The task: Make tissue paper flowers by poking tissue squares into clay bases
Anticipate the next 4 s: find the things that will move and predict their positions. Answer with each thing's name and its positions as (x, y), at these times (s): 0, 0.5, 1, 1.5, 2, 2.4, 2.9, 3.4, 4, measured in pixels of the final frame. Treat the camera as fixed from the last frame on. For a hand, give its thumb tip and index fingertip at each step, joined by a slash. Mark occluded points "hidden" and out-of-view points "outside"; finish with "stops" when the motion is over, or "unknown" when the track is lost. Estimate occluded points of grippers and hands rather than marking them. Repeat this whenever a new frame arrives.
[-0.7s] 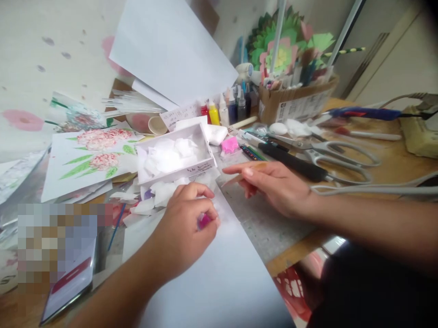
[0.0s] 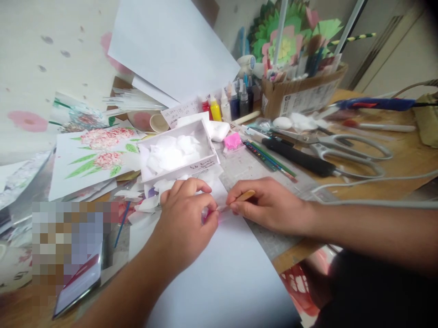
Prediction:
thin wooden stick: (237, 200) (229, 189) (215, 163) (221, 155) (228, 168) (235, 182) (249, 206) (250, 213) (241, 210)
white tissue square: hidden hidden hidden hidden hidden (210, 192) (221, 219) (224, 222) (222, 218)
left hand: (212, 211)/(214, 217) (207, 213)/(216, 222) (169, 178)/(180, 173) (193, 188)/(198, 175) (192, 188)/(198, 177) (208, 200)/(208, 200) (214, 225)/(201, 234) (213, 223)/(206, 233) (214, 218)/(209, 226)
right hand: (232, 206)/(230, 210) (225, 199)/(223, 205) (221, 181)/(211, 183) (221, 176)/(218, 178) (214, 176)/(210, 179) (227, 198)/(229, 190) (264, 255)/(229, 218) (240, 219)/(233, 223) (233, 214)/(226, 220)

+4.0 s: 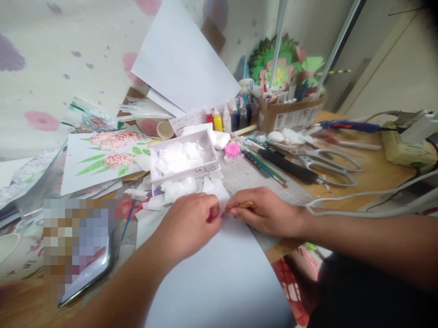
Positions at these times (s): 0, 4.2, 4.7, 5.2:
thin wooden stick: (240, 207) (216, 191) (205, 190) (205, 190)
left hand: (215, 215)/(210, 220) (214, 244)/(219, 243) unknown
right hand: (233, 210)/(226, 215) (206, 199)/(202, 204) (192, 185)/(204, 199) (190, 191)/(206, 203)

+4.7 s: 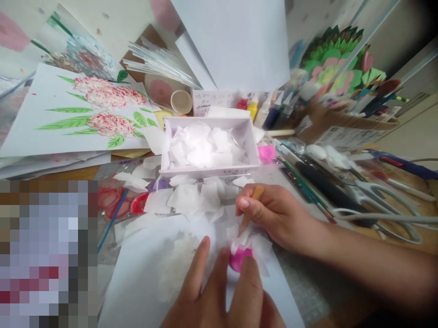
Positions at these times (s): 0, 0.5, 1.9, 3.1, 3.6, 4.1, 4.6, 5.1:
thin wooden stick: (250, 210) (246, 208) (276, 281) (286, 301) outside outside outside (297, 304)
right hand: (233, 198)/(241, 221) (228, 207)/(241, 225) (266, 285)/(270, 295) outside/(256, 303) outside/(259, 321) outside (267, 305)/(262, 303) (269, 305)/(264, 297)

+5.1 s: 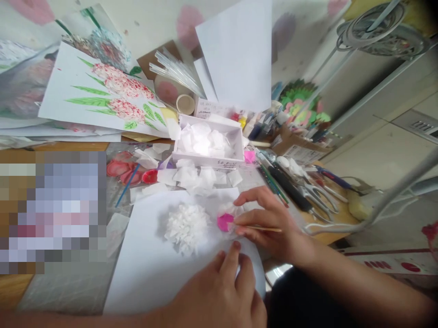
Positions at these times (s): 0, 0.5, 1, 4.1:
thin wooden stick: (257, 228) (267, 173) (254, 172) (236, 169)
white tissue square: hidden (238, 174) (237, 179) (202, 178)
left hand: (253, 296)/(249, 290) (251, 286)/(247, 268) (245, 283)/(246, 265) (230, 275)/(243, 270)
right hand: (243, 230)/(240, 228) (250, 173)/(249, 178) (242, 172)/(241, 177) (219, 169)/(213, 182)

